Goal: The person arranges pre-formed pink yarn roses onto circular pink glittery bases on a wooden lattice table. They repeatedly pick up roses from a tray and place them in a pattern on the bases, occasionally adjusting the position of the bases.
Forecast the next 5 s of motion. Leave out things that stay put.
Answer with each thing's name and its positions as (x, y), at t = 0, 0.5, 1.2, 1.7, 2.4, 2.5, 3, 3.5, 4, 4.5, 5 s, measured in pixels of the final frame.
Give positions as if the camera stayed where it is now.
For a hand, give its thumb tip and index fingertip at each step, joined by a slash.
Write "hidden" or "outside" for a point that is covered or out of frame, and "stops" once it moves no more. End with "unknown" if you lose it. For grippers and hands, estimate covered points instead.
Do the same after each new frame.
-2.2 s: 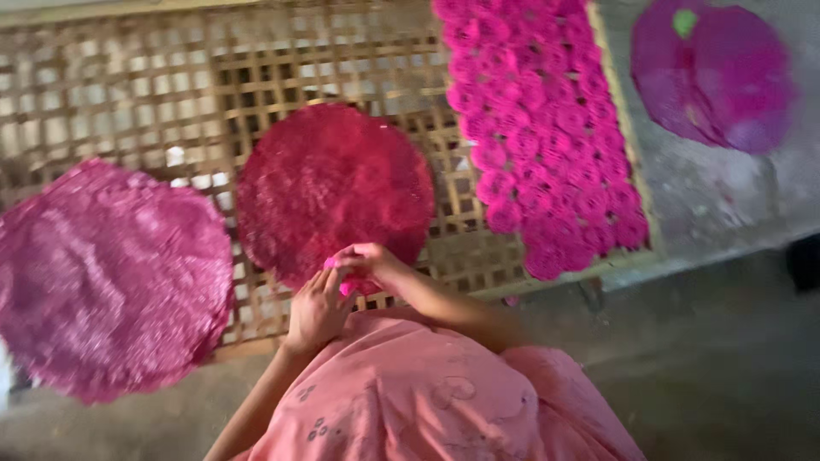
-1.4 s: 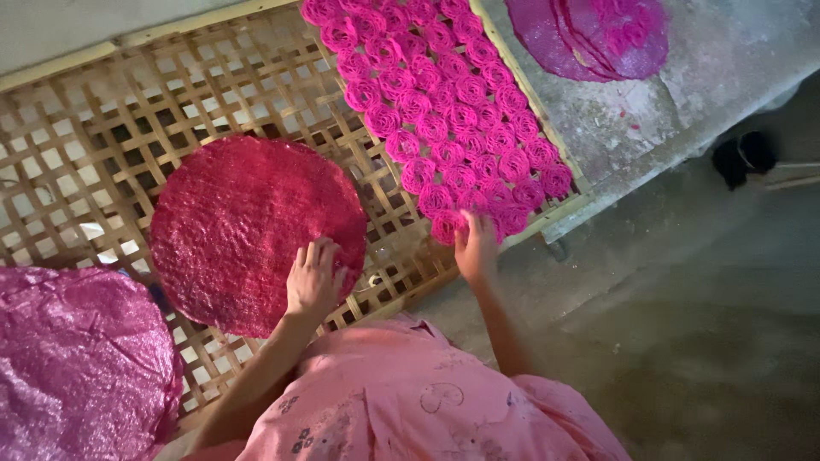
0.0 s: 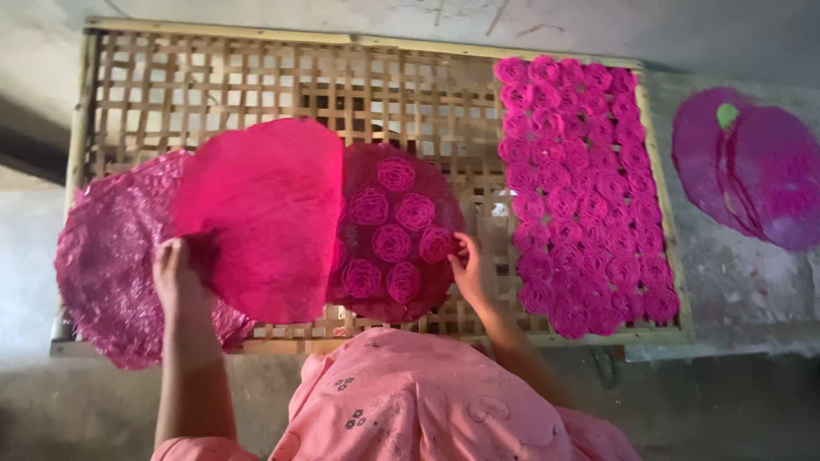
round red glittery sheet: (259, 220) (173, 255) stops
pink yarn rose: (437, 243) (437, 243) (427, 245) (463, 249) (523, 338) (525, 339) (532, 329) hidden hidden hidden hidden
pink yarn rose: (391, 242) (391, 242) (391, 242) (391, 242) (383, 257) (384, 257) (435, 281) (502, 92) (478, 58) stops
left hand: (181, 238)/(182, 237) (60, 292)/(60, 285) (345, 259)/(346, 245) (374, 247)/(372, 230) (379, 253)/(374, 236) (382, 253)/(379, 237) (437, 305)/(440, 280) (407, 235)/(403, 218) (385, 238)/(373, 217) (382, 160)/(378, 143) (404, 161)/(394, 159)
right hand: (449, 256)/(456, 235) (449, 253)/(454, 234) (418, 253)/(422, 247) (488, 243)/(485, 240) (533, 339)/(546, 329) (534, 338)/(547, 327) (449, 276)/(444, 274) (510, 73)/(511, 72) (481, 47)/(489, 35) (433, 126)/(434, 110) (424, 178)/(420, 173)

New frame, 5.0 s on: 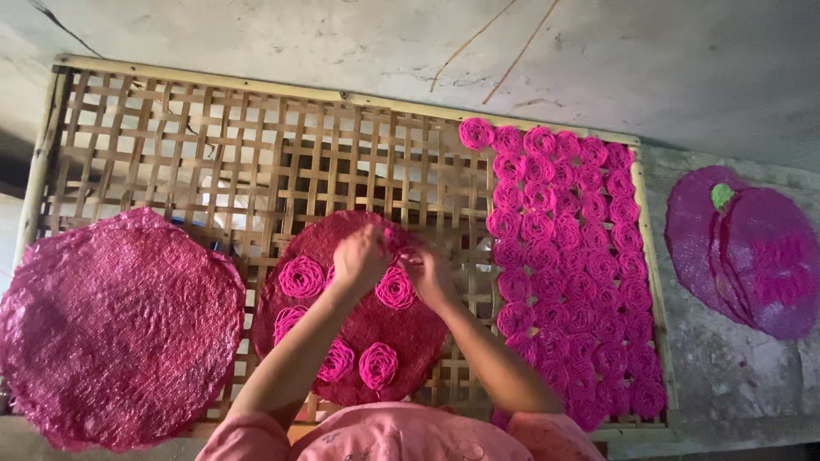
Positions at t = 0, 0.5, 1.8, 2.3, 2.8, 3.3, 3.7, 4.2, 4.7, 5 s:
round red glittery sheet: (351, 310) (351, 310) (351, 310) (351, 310) (381, 317) (385, 310) (389, 309) (334, 298) (340, 295) (360, 299)
pink yarn rose: (386, 238) (478, 187) (477, 164) stops
pink yarn rose: (396, 287) (396, 287) (414, 299) (473, 316) (472, 190) stops
pink yarn rose: (301, 277) (301, 277) (301, 277) (301, 277) (301, 277) (338, 269) (368, 262) (475, 227) (468, 217) (475, 223)
pink yarn rose: (338, 285) (338, 285) (338, 285) (338, 285) (338, 285) (338, 285) (338, 285) (338, 285) (338, 285) (359, 274)
left hand: (384, 243)/(375, 239) (397, 295)/(392, 268) (430, 312)/(419, 295) (358, 307)/(352, 285) (305, 284)/(294, 278) (321, 279)/(321, 282) (329, 292)/(329, 297) (243, 286)/(243, 282) (271, 284)/(263, 273) (305, 299)/(316, 277)
right hand: (405, 259)/(402, 252) (487, 172)/(481, 169) (446, 311)/(447, 307) (486, 308)/(481, 302) (478, 184)/(485, 176) (418, 228)/(425, 215) (374, 282)/(369, 274) (474, 221)/(477, 212) (450, 228)/(462, 206) (336, 291)/(340, 274)

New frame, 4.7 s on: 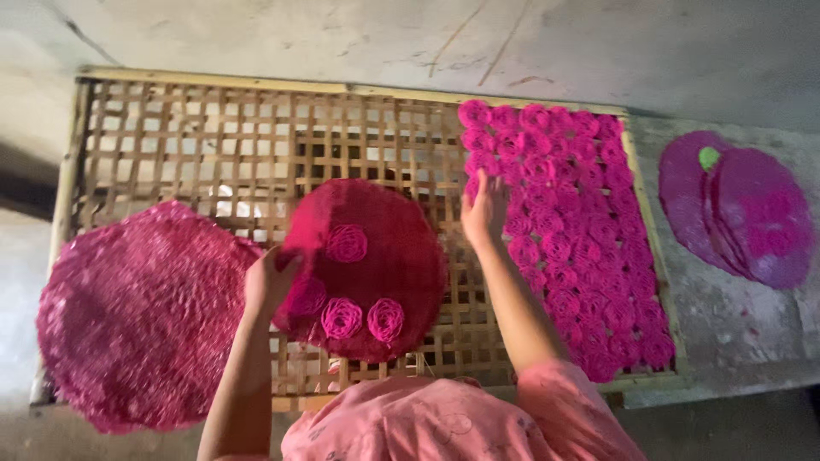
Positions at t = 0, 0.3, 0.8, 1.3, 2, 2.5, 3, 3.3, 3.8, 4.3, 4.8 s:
round red glittery sheet: (360, 270) (380, 271) (378, 278) (344, 272) (361, 274) (362, 275) (335, 295) stops
pink yarn rose: (346, 242) (376, 251) (389, 256) (478, 222) (483, 228) stops
pink yarn rose: (305, 296) (305, 296) (305, 296) (305, 296) (378, 283) (426, 274) (490, 253) (490, 258) stops
pink yarn rose: (386, 319) (386, 319) (386, 319) (386, 319) (386, 319) (386, 319) (386, 319) (386, 319) (364, 341) (376, 361) (433, 350)
left hand: (300, 258)/(290, 251) (333, 267)/(340, 250) (330, 275)/(338, 255) (270, 280)/(269, 276) (316, 297)/(321, 293) (292, 305)/(299, 292) (350, 321)/(345, 299) (359, 318)/(355, 298) (356, 311)/(351, 300) (378, 353)/(375, 338) (395, 391)/(401, 373)
right hand: (459, 197)/(469, 175) (361, 258)/(363, 244) (397, 251)/(394, 246) (487, 214)/(490, 204) (406, 263)/(411, 252) (444, 274)/(438, 263) (494, 251)/(499, 236) (491, 257)/(501, 237) (407, 304)/(383, 290) (393, 312)/(394, 307) (442, 331)/(436, 326)

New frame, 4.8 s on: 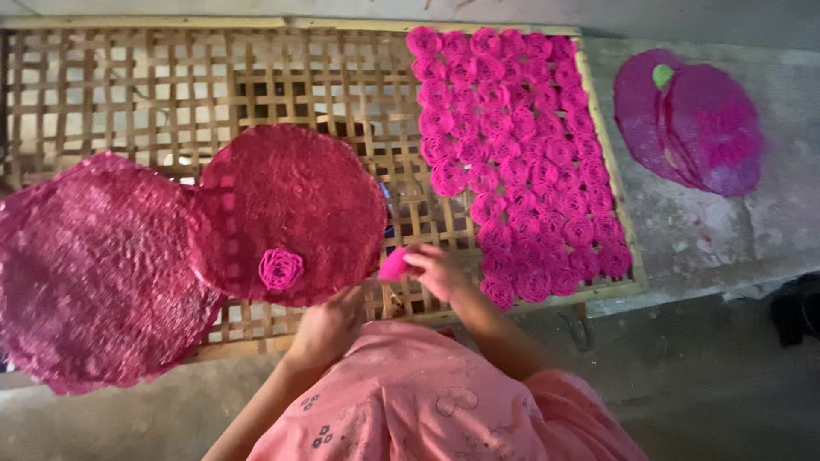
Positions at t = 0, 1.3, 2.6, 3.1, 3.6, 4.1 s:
round red glittery sheet: (288, 214) (288, 214) (288, 214) (287, 211) (254, 203) (98, 260)
pink yarn rose: (395, 264) (449, 206) (449, 206) hidden hidden hidden
pink yarn rose: (279, 268) (288, 260) (451, 245) (456, 236) (449, 224) hidden
left hand: (361, 306)/(364, 288) (283, 252)/(272, 244) (376, 300)/(387, 279) (269, 234)/(257, 214) (177, 198)/(173, 188) outside
right hand: (407, 255)/(401, 252) (344, 248)/(329, 233) (459, 238)/(459, 230) (469, 233)/(476, 218) (467, 213)/(473, 203) (421, 201)/(419, 191)

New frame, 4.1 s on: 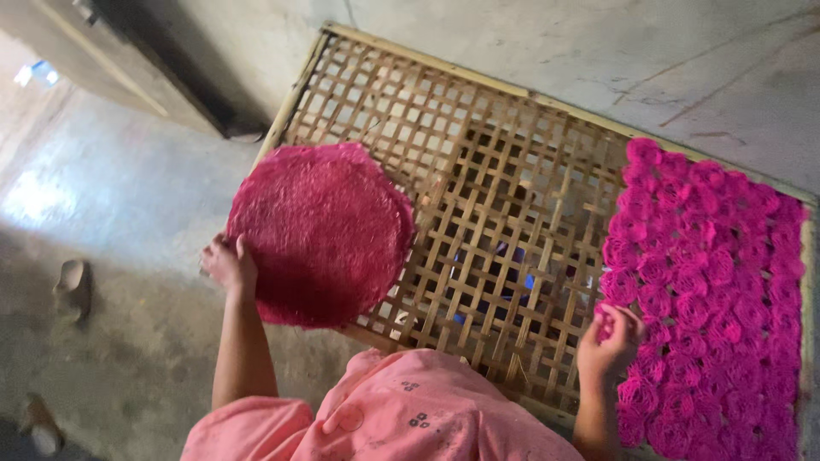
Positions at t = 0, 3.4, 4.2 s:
round red glittery sheet: (319, 239) (314, 261) (314, 261)
round pink sheet with roses: hidden (685, 152) (475, 214)
round pink sheet with roses: hidden (333, 232) (477, 294)
left hand: (244, 228)/(222, 225) (292, 163)/(321, 166) (410, 247)/(421, 258)
right hand: (601, 317)/(605, 308) (749, 53)/(755, 62) (541, 295)/(561, 277)

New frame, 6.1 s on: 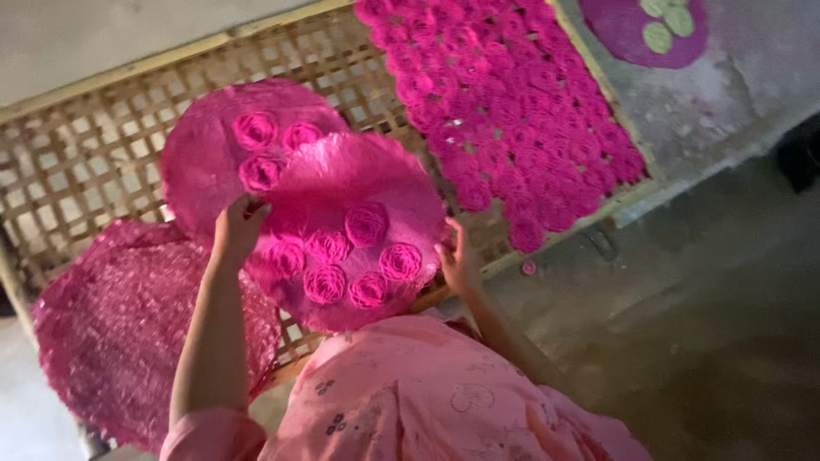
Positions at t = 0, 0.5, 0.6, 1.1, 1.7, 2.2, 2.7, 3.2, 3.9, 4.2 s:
pink yarn rose: (366, 223) (356, 220) (356, 220) (359, 223) (488, 232) (482, 226) (483, 227) (483, 226) hidden hidden
pink yarn rose: hidden hidden hidden hidden (359, 225) (356, 226) (371, 226) (490, 253) (498, 250) (498, 250)
pink yarn rose: (400, 261) (400, 261) (400, 261) (400, 261) (400, 261) (400, 261) (400, 261) (397, 266) (424, 274) (427, 147)
pink yarn rose: hidden hidden hidden hidden hidden hidden (318, 249) (318, 249) (318, 249) (319, 224)
left hand: (271, 204)/(266, 204) (331, 233)/(327, 219) (332, 233)/(326, 220) (335, 222)/(350, 200) (349, 222)/(341, 210) (349, 223)/(344, 214) (380, 226)/(382, 216) (397, 279)/(397, 251) (425, 279)/(414, 254) (338, 216)/(323, 198)
right hand: (438, 245)/(448, 221) (362, 216)/(360, 202) (360, 211)/(359, 199) (365, 235)/(368, 225) (502, 221)/(495, 215) (486, 220)/(490, 206) (462, 235)/(478, 221) (496, 253)/(498, 242) (430, 261)/(419, 262) (433, 147)/(426, 142)

